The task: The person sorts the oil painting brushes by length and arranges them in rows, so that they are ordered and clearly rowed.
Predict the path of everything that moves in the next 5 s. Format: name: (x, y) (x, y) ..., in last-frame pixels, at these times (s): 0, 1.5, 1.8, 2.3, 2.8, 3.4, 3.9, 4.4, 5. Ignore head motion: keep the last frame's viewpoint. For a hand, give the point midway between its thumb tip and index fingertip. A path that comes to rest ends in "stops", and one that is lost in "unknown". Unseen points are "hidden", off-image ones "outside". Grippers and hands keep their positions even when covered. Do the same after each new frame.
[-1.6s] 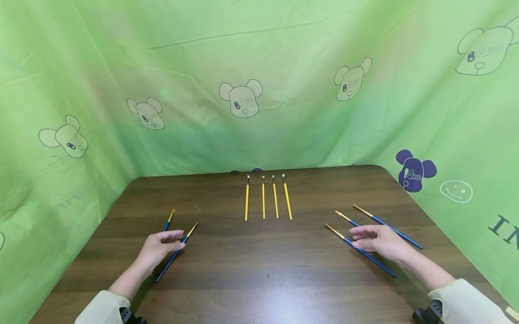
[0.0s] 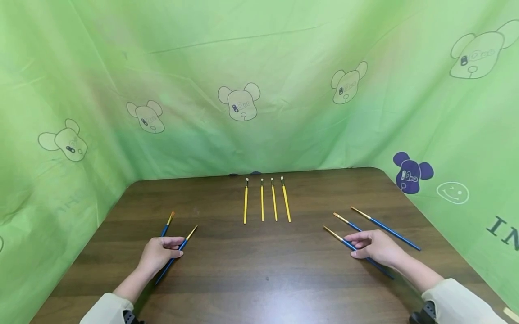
blue flat paintbrush: (177, 255) (177, 252) (182, 251) (190, 253) (202, 253) (223, 255) (238, 257) (254, 260) (263, 262)
blue wide flat paintbrush: (358, 252) (356, 250) (353, 249) (346, 249) (336, 250) (323, 254) (310, 255) (296, 259) (289, 260)
left hand: (197, 247) (196, 243) (200, 244) (208, 245) (219, 245) (239, 246) (254, 249) (269, 251) (278, 254)
right hand: (362, 248) (363, 246) (359, 245) (349, 243) (340, 243) (328, 245) (316, 247) (304, 250) (298, 252)

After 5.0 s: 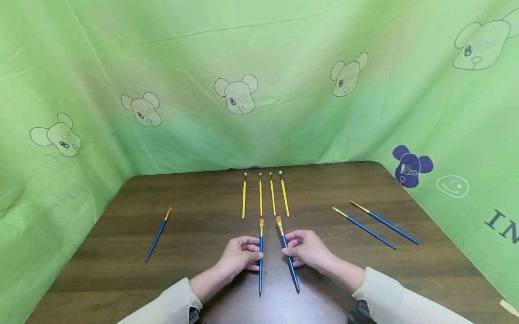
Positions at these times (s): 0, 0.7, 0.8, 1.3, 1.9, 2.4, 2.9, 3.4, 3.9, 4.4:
left hand: (277, 248) (279, 251) (280, 252) (280, 253) (279, 252) (279, 252) (279, 252) (279, 251) (270, 248) (253, 246)
right hand: (297, 247) (294, 249) (294, 250) (294, 249) (293, 247) (293, 247) (294, 247) (293, 247) (297, 246) (313, 233)

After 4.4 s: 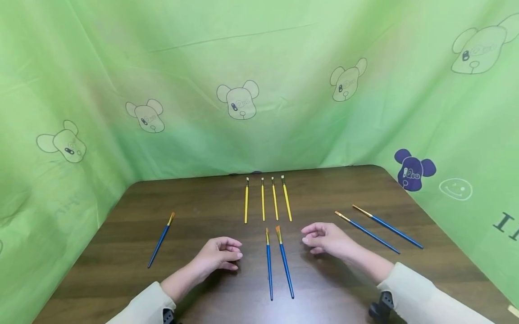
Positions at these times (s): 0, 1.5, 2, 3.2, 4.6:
left hand: (255, 251) (173, 223) (170, 222) (177, 228) (180, 232)
right hand: (316, 238) (383, 218) (378, 221) (374, 226) (374, 229)

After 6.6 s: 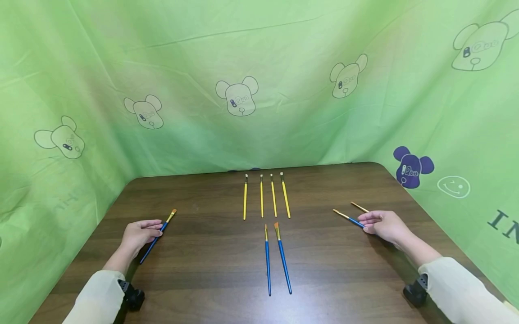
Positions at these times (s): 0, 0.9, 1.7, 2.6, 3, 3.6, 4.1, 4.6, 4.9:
blue angled paintbrush: (158, 236) (171, 235) (194, 240) (221, 248) (226, 250) (235, 254) (238, 257) (239, 258) (241, 260)
blue thin paintbrush: (366, 229) (361, 229) (350, 231) (332, 237) (321, 241) (307, 251) (303, 253) stops
left hand: (176, 228) (189, 226) (213, 231) (239, 239) (245, 240) (252, 246) (255, 250) stops
right hand: (375, 226) (370, 225) (358, 226) (339, 231) (329, 235) (316, 246) (313, 248) stops

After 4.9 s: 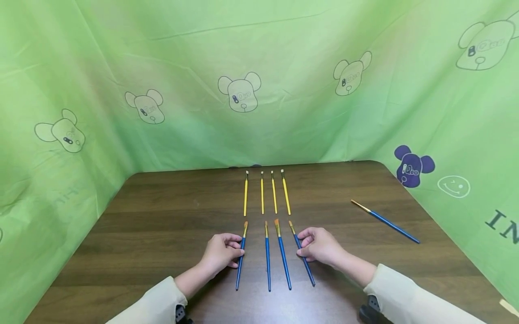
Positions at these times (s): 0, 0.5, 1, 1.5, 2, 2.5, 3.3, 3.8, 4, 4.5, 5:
right hand: (311, 247) (312, 247) (310, 247) (310, 246) (311, 245) (326, 234) (383, 201) (391, 207) (390, 208) (390, 214) (390, 217)

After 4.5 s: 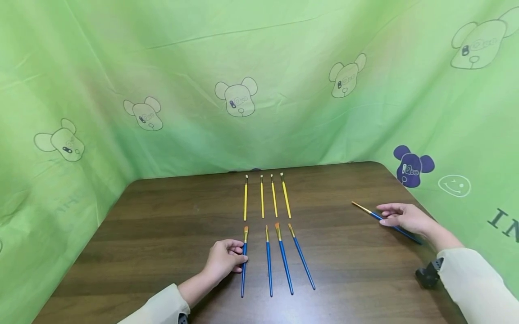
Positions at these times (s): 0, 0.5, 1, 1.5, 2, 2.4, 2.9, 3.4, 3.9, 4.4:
blue long flat paintbrush: (387, 222) (387, 223) (387, 223) (388, 223) (385, 224) (375, 225) (357, 231) (342, 243) (331, 252) (324, 257)
right hand: (392, 215) (392, 218) (392, 219) (393, 219) (390, 220) (380, 221) (365, 229) (351, 240) (340, 247) (333, 250)

